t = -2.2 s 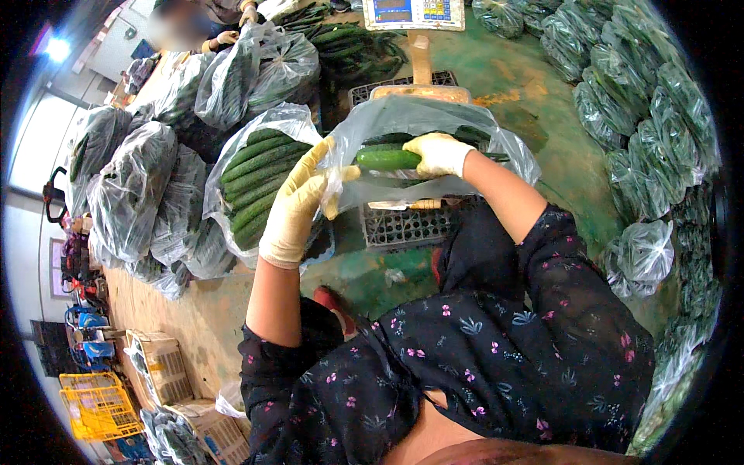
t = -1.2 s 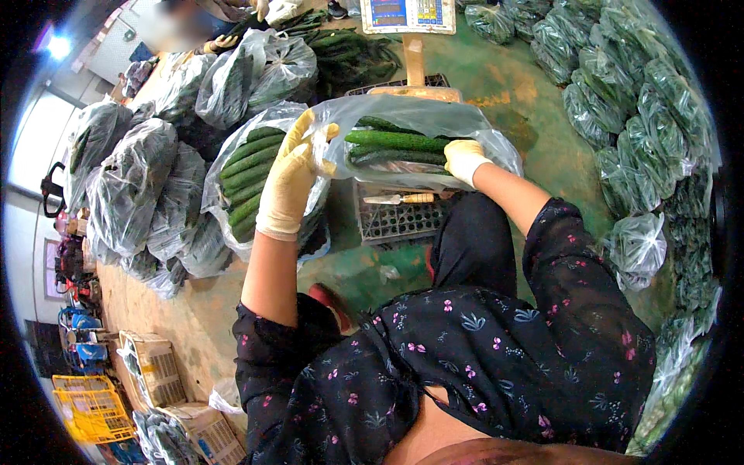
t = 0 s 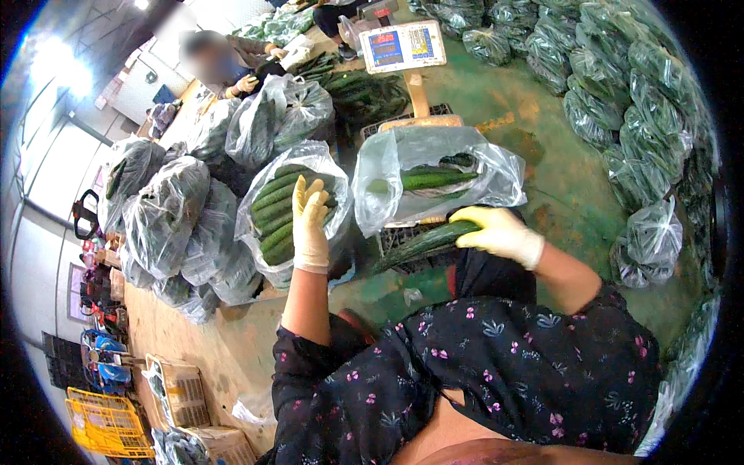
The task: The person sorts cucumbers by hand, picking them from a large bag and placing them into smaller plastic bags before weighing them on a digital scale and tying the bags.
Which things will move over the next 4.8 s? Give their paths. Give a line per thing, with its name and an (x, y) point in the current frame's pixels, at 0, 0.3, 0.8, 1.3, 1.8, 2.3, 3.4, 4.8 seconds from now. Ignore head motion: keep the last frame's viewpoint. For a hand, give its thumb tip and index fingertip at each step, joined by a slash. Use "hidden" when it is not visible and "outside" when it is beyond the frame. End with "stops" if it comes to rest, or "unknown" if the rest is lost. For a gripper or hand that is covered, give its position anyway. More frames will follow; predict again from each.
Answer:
clear plastic bag of cucumbers: (432, 177) (432, 177) (427, 178) (420, 175) (450, 157) (523, 265) (540, 283) (533, 249)
dark green curved cucumber: (425, 243) (417, 249) (413, 233) stops
left hand: (313, 195)/(304, 179) (347, 218)/(320, 190) (352, 182)/(359, 180) (329, 205)/(328, 201) (248, 71)/(247, 50) (502, 135)/(510, 92) (530, 166)/(537, 210) (453, 236)/(457, 226)
right hand: (464, 245)/(457, 220) (434, 248)/(435, 246) (450, 234)/(455, 217) (492, 161)/(498, 137) outside (494, 158)/(496, 150) (591, 273)/(584, 241) (497, 272)/(499, 229)

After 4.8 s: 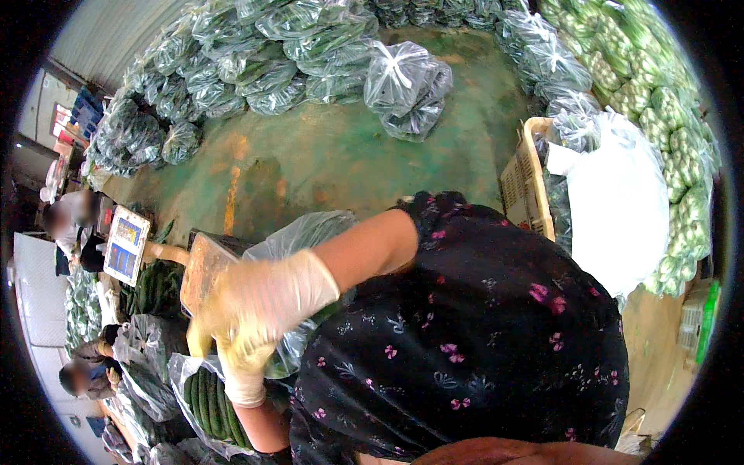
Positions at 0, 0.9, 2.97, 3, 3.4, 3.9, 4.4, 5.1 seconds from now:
clear plastic bag of cucumbers: (296, 262) (295, 307) hidden hidden hidden hidden hidden hidden
thin clear plastic bag: hidden hidden (432, 457) (432, 457) (460, 423) (463, 419) (442, 459) (299, 439)
left hand: (250, 329)/(244, 322) (236, 298)/(225, 305) outside outside (472, 417)/(477, 419) (451, 401)/(456, 399) outside/(464, 462) (323, 396)/(304, 389)
right hand: (236, 359)/(203, 345) (212, 296)/(209, 296) (215, 229)/(209, 230) (215, 254)/(209, 255) (286, 362)/(284, 364) (292, 382)/(287, 381) (315, 422)/(311, 425) (273, 409)/(278, 413)

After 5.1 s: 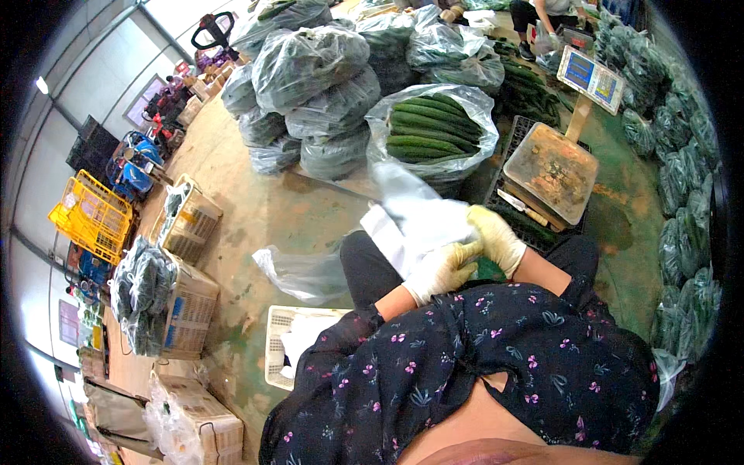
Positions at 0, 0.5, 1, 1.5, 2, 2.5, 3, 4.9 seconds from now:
thin clear plastic bag: (421, 223) (500, 182) (481, 212) (470, 242) (438, 242) (407, 208) (390, 251) (396, 138)
left hand: (473, 268)/(482, 249) (435, 194)/(443, 196) (462, 205)/(461, 191) (451, 225)/(440, 199) (409, 195)/(405, 197) (403, 232)/(407, 238) (382, 224)/(384, 232) (365, 236)/(372, 229)
right hand: (464, 207)/(453, 208) (546, 167)/(528, 162) (514, 189)/(503, 189) (480, 236)/(479, 241) (458, 225)/(454, 219) (435, 189)/(431, 199) (427, 177)/(421, 162) (476, 169)/(471, 148)

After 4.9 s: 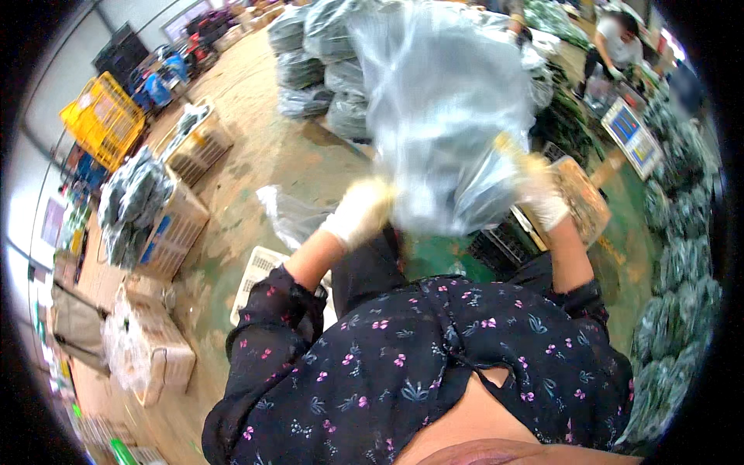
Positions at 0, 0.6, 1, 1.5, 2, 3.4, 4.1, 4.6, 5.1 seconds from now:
thin clear plastic bag: (448, 122) (436, 218) (447, 232) (461, 244) (468, 223) (462, 195) (449, 211) (463, 227) (458, 222)
bunch of green cucumbers: hidden hidden hidden (468, 130) (469, 119) (487, 78) (453, 233) hidden hidden
left hand: (384, 202)/(393, 198) (349, 169)/(336, 156) (365, 189)/(367, 180) (416, 181)/(431, 205) (466, 182)/(476, 189) (447, 164)/(459, 167) (409, 167)/(423, 171) (446, 182)/(451, 186) unknown
right hand: (508, 180)/(509, 159) (501, 214)/(495, 233) (513, 222)/(512, 237) (503, 246)/(509, 242) (498, 150)/(498, 139) (502, 112)/(500, 101) (470, 269)/(475, 247) (470, 151)/(473, 133) (459, 155)/(464, 121)

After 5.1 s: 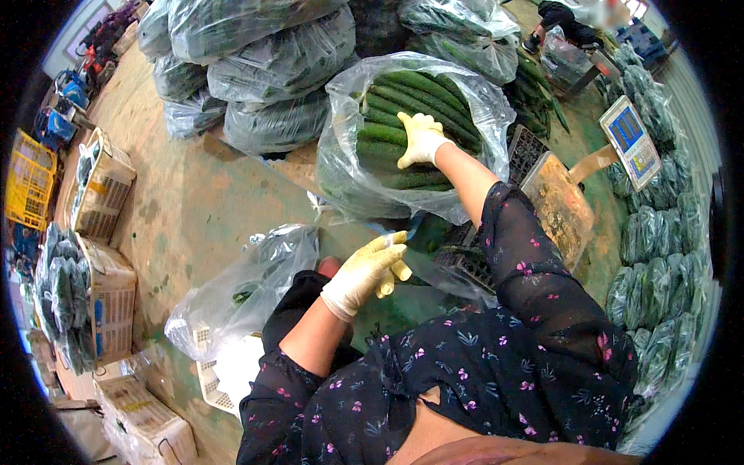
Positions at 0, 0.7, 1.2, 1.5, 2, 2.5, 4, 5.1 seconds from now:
thin clear plastic bag: (427, 299) (418, 295) (438, 308) (427, 302) (420, 327) (408, 310) (415, 282) (402, 310)
bunch of green cucumbers: (405, 136) (416, 114) (530, 152) (514, 259) (443, 317) (405, 297) hidden hidden
pair of green cucumbers: hidden hidden hidden hidden hidden (416, 187) (401, 157) (512, 224)
right hand: (403, 163)/(404, 111) (425, 137)/(404, 95) (554, 143)/(496, 129) (542, 232)/(476, 233) (437, 292)/(430, 319) (432, 280)/(437, 280) (423, 164)/(417, 133) (468, 264)/(443, 195)

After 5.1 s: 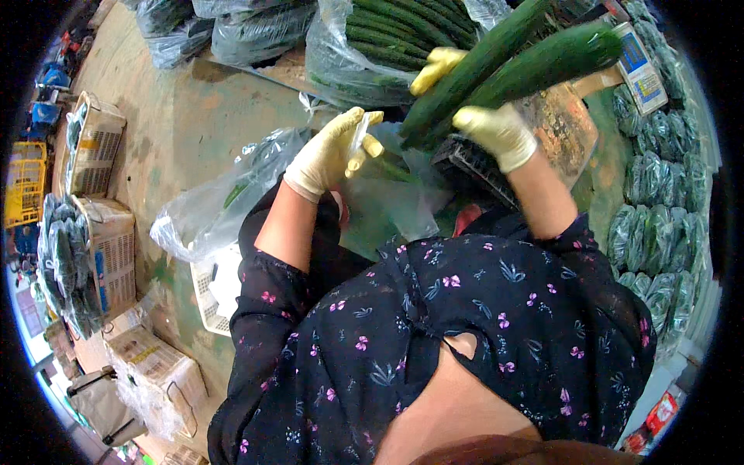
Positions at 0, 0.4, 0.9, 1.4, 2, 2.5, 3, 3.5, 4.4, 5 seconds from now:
dark green curved cucumber: (487, 153) (487, 153) (487, 153) (487, 153) (487, 153) (487, 153) (487, 153) (487, 153) (487, 153) (471, 160)
thin clear plastic bag: (398, 188) (392, 182) (405, 176) (405, 173) (404, 180) (414, 202) (414, 206) (547, 186) (598, 158) (595, 153)
pair of green cucumbers: (506, 72) (389, 163) (398, 173) (400, 168) (397, 173) hidden hidden hidden hidden hidden
long green cucumber: hidden hidden (394, 54) (393, 57) (456, 58) (436, 217) (418, 196) hidden hidden hidden
left hand: (352, 109)/(382, 118) (336, 111)/(369, 120) (356, 116)/(365, 126) (378, 113)/(385, 122) (356, 110)/(374, 119) (373, 132)/(401, 143) (337, 140)/(379, 159) unknown
right hand: (464, 117)/(433, 56) (405, 193)/(406, 157) (458, 195)/(442, 186) (407, 71)/(405, 40) (502, 87)/(480, 85) (463, 207)/(455, 225) (468, 226)/(474, 222) (635, 184)/(631, 176) (603, 183)/(599, 171) (490, 171)/(485, 161)

